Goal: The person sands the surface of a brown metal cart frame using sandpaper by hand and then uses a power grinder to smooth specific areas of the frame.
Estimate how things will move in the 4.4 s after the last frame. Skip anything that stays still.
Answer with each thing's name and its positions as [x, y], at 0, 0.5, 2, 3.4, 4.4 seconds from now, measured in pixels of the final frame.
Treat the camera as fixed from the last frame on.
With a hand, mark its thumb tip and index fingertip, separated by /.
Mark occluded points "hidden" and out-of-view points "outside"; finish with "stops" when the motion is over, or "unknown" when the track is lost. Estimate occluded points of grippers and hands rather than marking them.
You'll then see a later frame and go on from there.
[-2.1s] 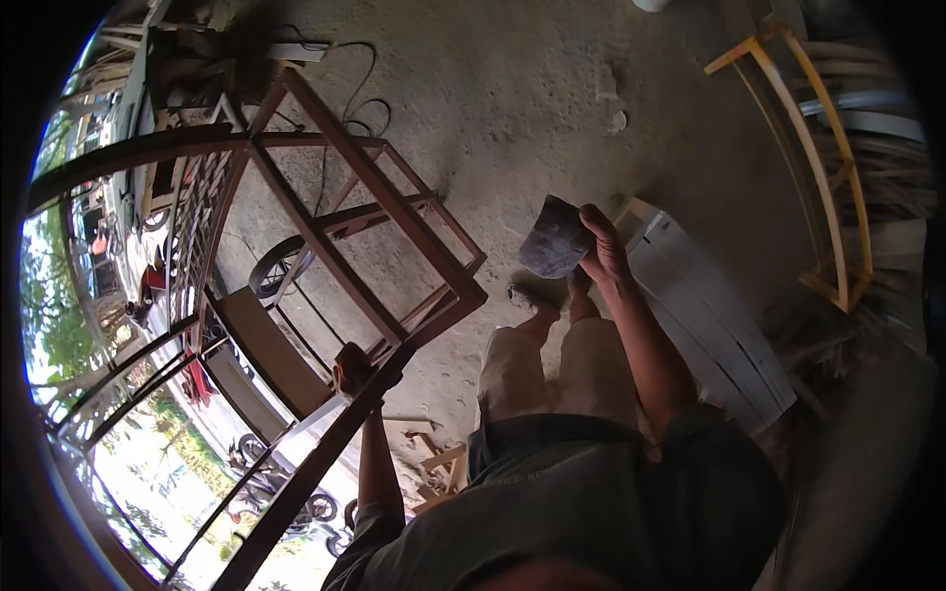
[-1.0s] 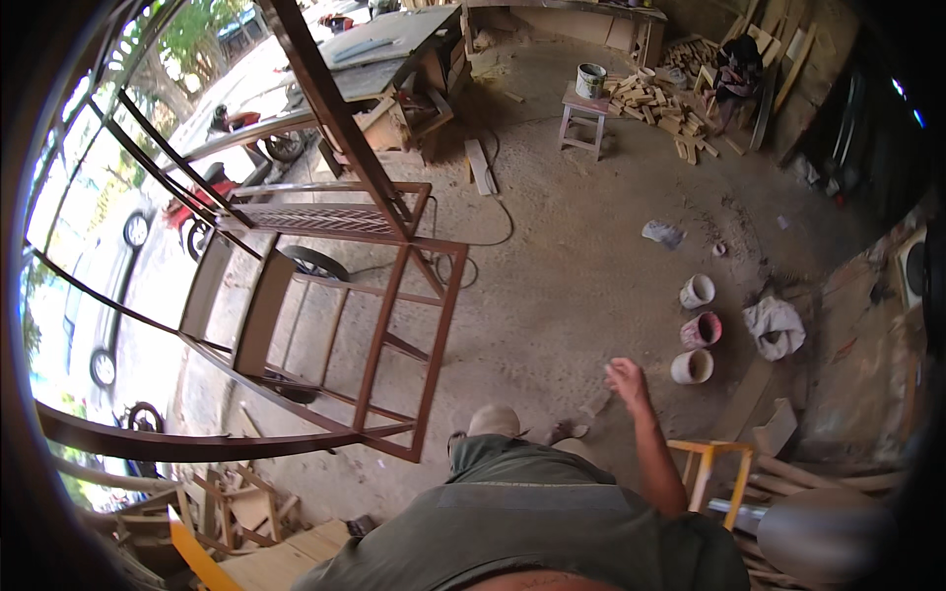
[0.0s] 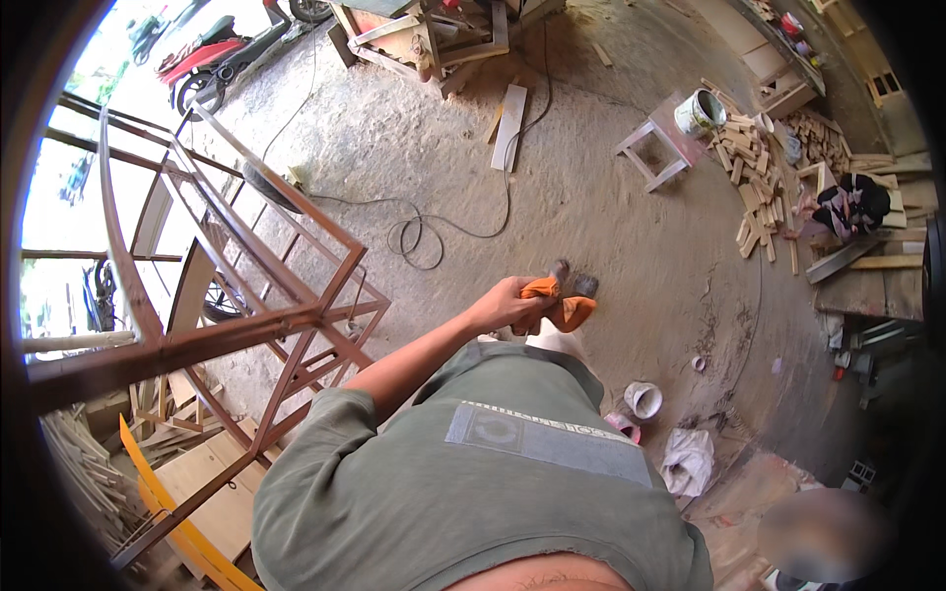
orange cloth: [559, 303] [550, 155] outside stops
left hand: [551, 302]/[548, 307] [540, 142]/[539, 146] outside outside outside
right hand: [592, 402]/[593, 409] [653, 125]/[662, 140] outside outside outside

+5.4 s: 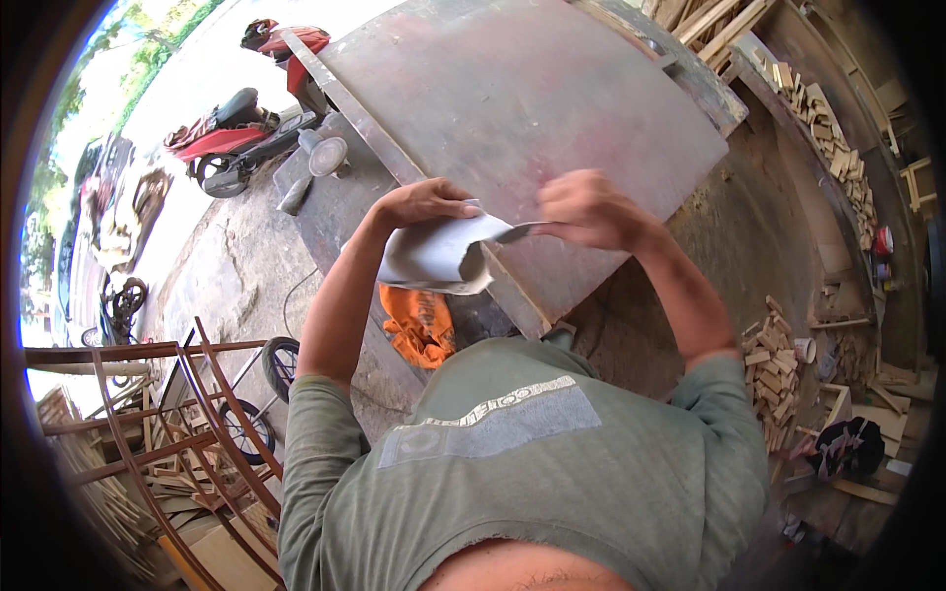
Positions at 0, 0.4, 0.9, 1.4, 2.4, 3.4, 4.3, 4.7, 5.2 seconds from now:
rolled blue-grey sandpaper sheet: [436, 251] [473, 167] [464, 160] stops
fresh grey sandpaper piece with pale backing: [526, 230] [672, 194] [442, 338] [359, 447] [315, 503] [370, 535] [396, 577] [387, 561] [331, 502]
left hand: [480, 213]/[475, 221] [508, 142]/[501, 117] [416, 334]/[407, 320] [377, 505]/[367, 493] [397, 554]/[378, 571] [401, 572]/[379, 567] [391, 580]/[368, 568] [396, 584]/[371, 568] [386, 562]/[379, 562]
right hand: [550, 232]/[560, 223] [716, 205]/[700, 191] [470, 318]/[457, 305] [371, 459]/[378, 450] [324, 512]/[332, 501] [352, 535]/[358, 516] [381, 581]/[382, 560] [362, 565]/[371, 545] [315, 509]/[328, 494]

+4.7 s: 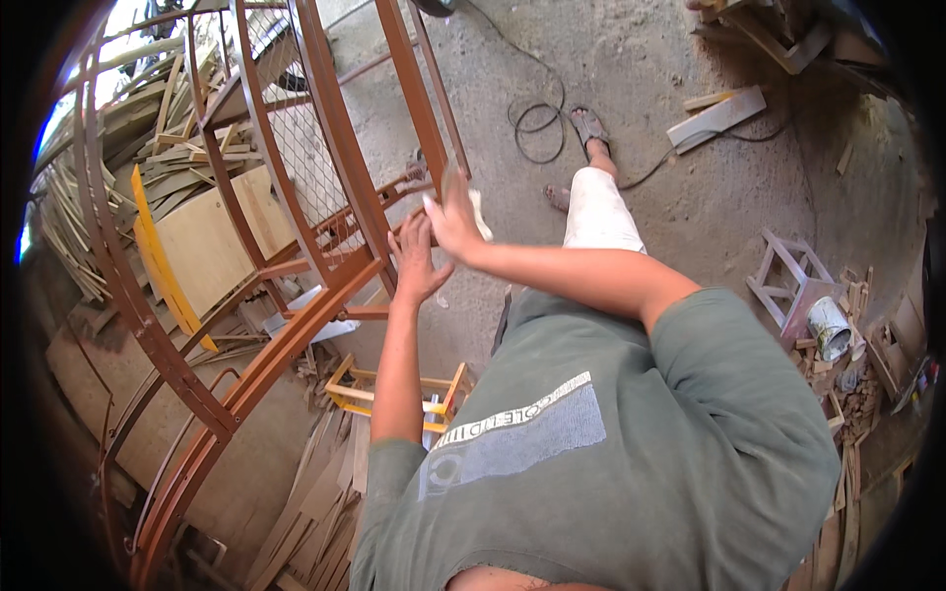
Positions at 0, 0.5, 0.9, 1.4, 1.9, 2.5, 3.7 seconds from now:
fresh grey sandpaper piece with pale backing: [470, 207] [426, 79] [413, 54] outside outside hidden outside
left hand: [455, 262]/[431, 216] [466, 210]/[449, 210] [450, 144]/[429, 150] [420, 33]/[403, 37] outside outside outside
right hand: [425, 199]/[454, 171] [393, 80]/[424, 72] [390, 53]/[411, 47] outside outside unknown

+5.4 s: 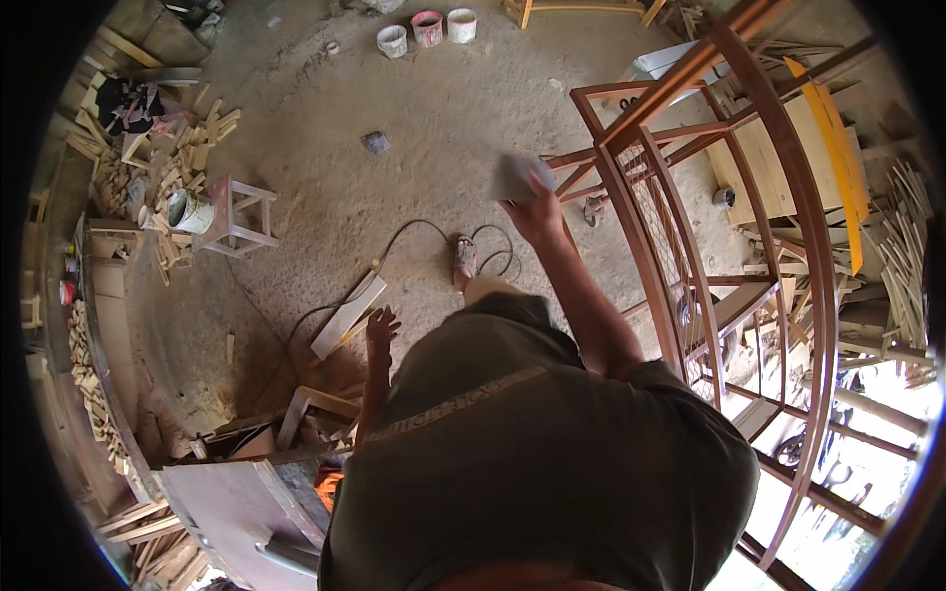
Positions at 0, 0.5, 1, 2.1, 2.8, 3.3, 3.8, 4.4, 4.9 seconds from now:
fresh grey sandpaper piece with pale backing: [522, 177] [537, 167] [599, 115] [583, 105] [654, 94] [696, 90] [683, 88] [653, 95] [599, 90]
left hand: [388, 308]/[384, 309] [383, 220]/[381, 225] [389, 117]/[388, 127] [614, 78]/[641, 80] [658, 80]/[686, 89] [626, 43]/[616, 49] [699, 68]/[693, 60] [663, 80]/[681, 97] [647, 82]/[652, 98]
right hand: [531, 188]/[516, 175] [552, 185]/[553, 189] [575, 111]/[596, 110] [565, 107]/[595, 119] [629, 87]/[658, 95] [680, 80]/[701, 91] [667, 79]/[691, 92] [641, 86]/[658, 100] [613, 97]/[608, 106]

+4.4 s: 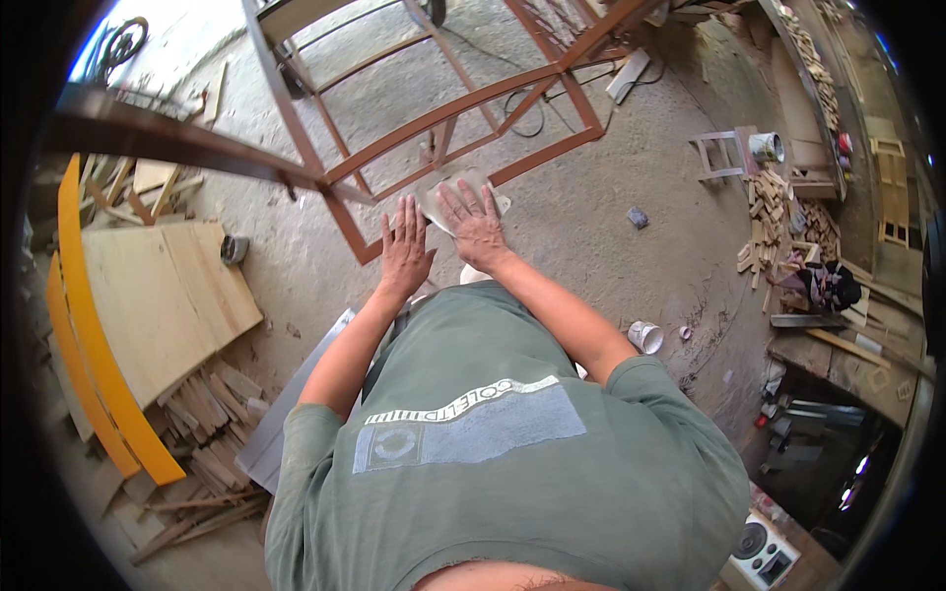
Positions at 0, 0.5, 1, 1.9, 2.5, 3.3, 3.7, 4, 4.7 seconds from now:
fresh grey sandpaper piece with pale backing: [463, 201] [559, 165] [589, 114] [544, 118] [564, 140] [527, 157] [422, 221] [382, 196] [345, 213]
left hand: [435, 251]/[419, 207] [468, 228]/[476, 182] [505, 191]/[481, 185] [511, 182]/[480, 191] [511, 186]/[486, 187] [403, 302]/[378, 288] [411, 320]/[390, 319] [336, 272]/[347, 256] [354, 307]/[380, 291]
right hand: [478, 218]/[464, 185] [533, 168]/[552, 138] [567, 130]/[574, 101] [572, 136]/[554, 125] [579, 131]/[586, 129] [540, 161]/[510, 164] [446, 218]/[431, 223] [376, 214]/[372, 219] [372, 240]/[343, 222]

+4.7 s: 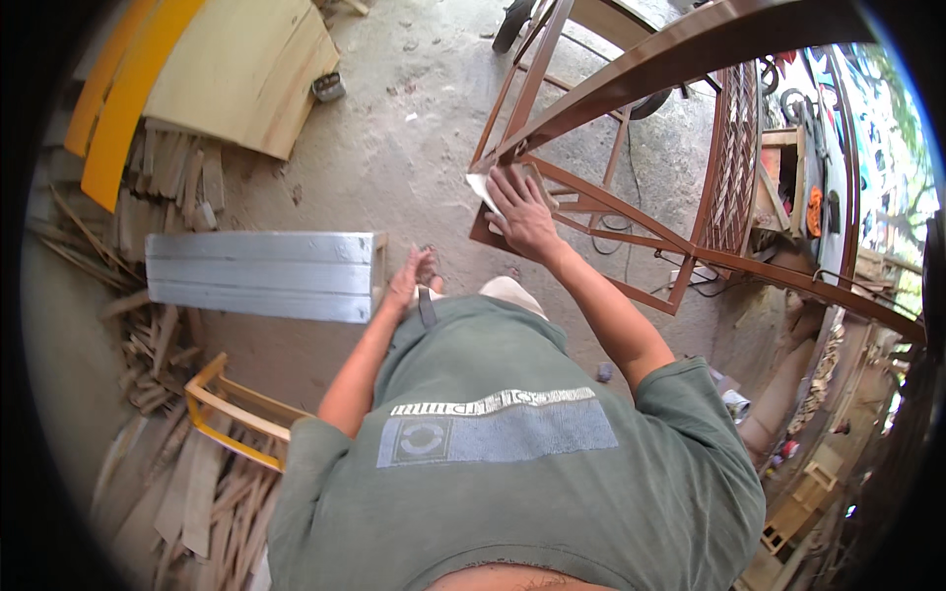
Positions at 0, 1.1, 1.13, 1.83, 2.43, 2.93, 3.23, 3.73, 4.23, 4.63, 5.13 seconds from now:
fresh grey sandpaper piece with pale backing: [495, 189] [473, 240] [479, 214] [428, 230] [532, 265] [531, 261] [655, 310] [669, 322] [697, 346] [632, 339] [650, 312]
left hand: [411, 251]/[430, 257] [558, 269]/[551, 227] [557, 269]/[551, 226] [532, 273]/[542, 243] [482, 203]/[482, 211] [503, 253]/[510, 235] [532, 255]/[531, 246] [580, 278]/[585, 268] [586, 285]/[579, 265] [510, 255]/[505, 238] [578, 282]/[589, 264]
right hand: [489, 228]/[486, 192] [485, 242]/[498, 231] [484, 236]/[501, 224] [436, 258]/[454, 237] [536, 246]/[517, 235] [580, 256]/[563, 244] [661, 300]/[641, 287] [681, 321]/[670, 312] [704, 352]/[700, 339] [643, 338]/[636, 328] [666, 311]/[656, 298]

